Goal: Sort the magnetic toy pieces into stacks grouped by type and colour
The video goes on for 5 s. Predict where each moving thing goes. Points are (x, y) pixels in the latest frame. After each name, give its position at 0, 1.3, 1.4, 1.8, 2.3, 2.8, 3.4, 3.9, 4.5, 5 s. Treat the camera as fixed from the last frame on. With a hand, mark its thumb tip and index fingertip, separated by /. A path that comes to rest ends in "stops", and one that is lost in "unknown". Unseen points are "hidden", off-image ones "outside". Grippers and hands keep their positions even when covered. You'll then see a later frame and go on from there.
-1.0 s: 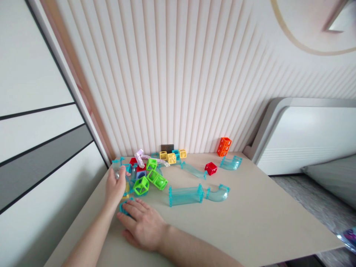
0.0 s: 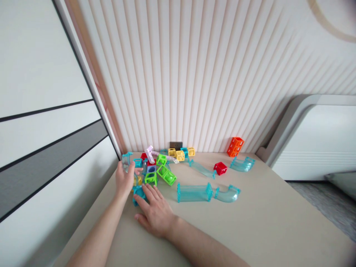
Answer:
clear teal wavy track piece: (127, 165) (140, 162) (153, 156) (179, 147) (180, 151) (179, 155) (175, 155) (172, 155) (181, 159) (178, 155)
clear teal wavy track piece: (202, 169) (202, 169) (198, 163) (200, 152) (198, 141) (193, 144) (183, 146) (179, 149) (190, 149) (190, 149)
left hand: (135, 161)/(131, 163) (145, 154)/(149, 155) (151, 147)/(162, 150) (187, 142)/(184, 147) (187, 138)/(188, 139) (189, 141)/(190, 140) (179, 136)/(185, 142) (178, 136)/(180, 139) (186, 140)/(185, 139) (181, 137)/(179, 137)
right hand: (135, 218)/(135, 196) (199, 156)/(196, 152) (196, 166)/(195, 159) (196, 156)/(196, 148) (190, 142)/(188, 134) (186, 148)/(187, 137) (187, 163)/(176, 162) (186, 166)/(173, 165) (185, 152)/(188, 143) (184, 152)/(183, 146)

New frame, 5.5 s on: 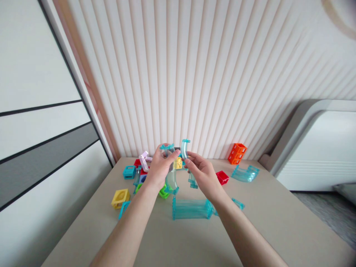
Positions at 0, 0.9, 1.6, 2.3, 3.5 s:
clear teal wavy track piece: (171, 171) (173, 170) (182, 165) (166, 167) (176, 168)
clear teal wavy track piece: (189, 163) (197, 165) (192, 165) (188, 166) (180, 168)
left hand: (180, 150)/(173, 147) (179, 151)/(176, 144) (183, 152)/(176, 142) (169, 143)/(174, 152) (175, 147)/(178, 142)
right hand: (185, 159)/(183, 152) (190, 156)/(192, 161) (190, 155)/(191, 149) (192, 168)/(181, 167) (181, 165)/(176, 154)

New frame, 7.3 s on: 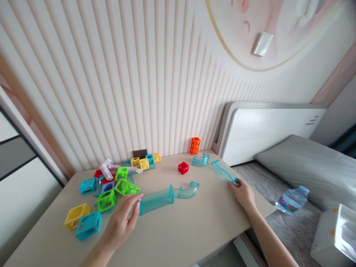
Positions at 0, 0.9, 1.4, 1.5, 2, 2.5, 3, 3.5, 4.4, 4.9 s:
clear teal wavy track piece: (224, 173) (223, 167) (216, 158) (217, 158) (193, 150) (179, 153) (178, 154) (177, 154) (173, 154) (173, 154)
clear teal wavy track piece: (225, 171) (224, 165) (217, 157) (217, 156) (193, 148) (179, 151) (178, 153) (177, 153) (173, 152) (173, 152)
red magnetic cube: (184, 168) (184, 168) (184, 168) (184, 168) (184, 168) (184, 168) (184, 168) (184, 168) (163, 172) (139, 174)
left hand: (137, 205)/(142, 198) (140, 204)/(145, 196) (139, 204)/(144, 195) (139, 204)/(144, 195) (140, 204)/(145, 195) (139, 205)/(145, 195) (140, 205)/(146, 196) (140, 204)/(143, 192) (139, 203)/(140, 189) (142, 210)/(141, 186)
right hand: (230, 181)/(234, 182) (228, 174)/(231, 176) (218, 164)/(222, 166) (221, 163)/(223, 165) (201, 155)/(202, 154) (185, 151)/(186, 149) (185, 153)/(187, 151) (182, 152)/(184, 149) (170, 175)/(167, 166) (177, 182)/(173, 175)

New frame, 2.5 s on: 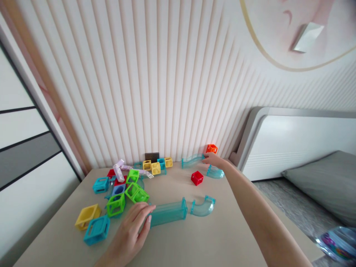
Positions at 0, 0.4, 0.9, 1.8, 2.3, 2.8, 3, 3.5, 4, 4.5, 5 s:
red magnetic cube: (197, 178) (197, 178) (197, 178) (177, 183) (148, 193) stops
yellow magnetic cube: (156, 168) (156, 168) (156, 168) (156, 168) (156, 168) (156, 168) (156, 168) (154, 169) (167, 165) (178, 168) (169, 173)
left hand: (148, 217)/(155, 207) (149, 218)/(156, 208) (149, 216)/(153, 203) (148, 215)/(151, 199) (151, 221)/(152, 195) (150, 225)/(153, 195) stops
right hand: (200, 159)/(200, 157) (199, 161)/(201, 159) (196, 159)/(198, 156) (182, 185)/(179, 174) (191, 195)/(186, 186) (195, 192)/(191, 187) (172, 176)/(167, 170) (158, 169)/(157, 170) (170, 165)/(171, 164) (181, 168)/(182, 165) (173, 169)/(172, 168)

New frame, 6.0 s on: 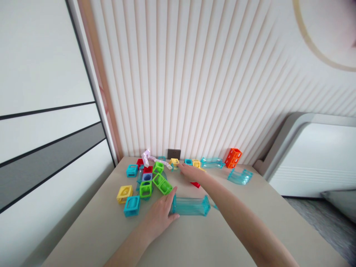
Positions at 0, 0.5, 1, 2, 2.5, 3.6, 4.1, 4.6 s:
yellow magnetic cube: (175, 162) (175, 155) (173, 158) (178, 168) stops
clear teal straight track piece: (177, 166) (178, 159) (179, 160) (180, 159) (191, 197) (193, 195) (198, 200) (198, 201)
left hand: (175, 214)/(176, 188) (175, 214)/(176, 188) (175, 215)/(176, 187) (175, 215)/(177, 187) (180, 211)/(176, 189) (174, 200)/(173, 186) (179, 206)/(178, 190) (178, 206)/(177, 192)
right hand: (182, 173)/(177, 168) (181, 163)/(177, 157) (178, 164)/(175, 159) (177, 159)/(175, 161) (188, 200)/(183, 186) (203, 197)/(202, 179) (206, 208)/(205, 191) (205, 209)/(204, 190)

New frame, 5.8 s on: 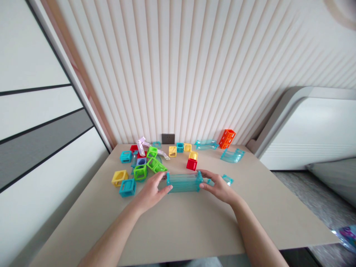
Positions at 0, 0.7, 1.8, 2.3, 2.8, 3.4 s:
left hand: (170, 185)/(168, 174) (170, 186)/(168, 174) (168, 190)/(168, 174) (168, 191)/(168, 177) (168, 192)/(168, 178) (169, 192)/(168, 183)
right hand: (199, 185)/(196, 171) (200, 185)/(197, 171) (198, 191)/(195, 177) (198, 194)/(194, 179) stops

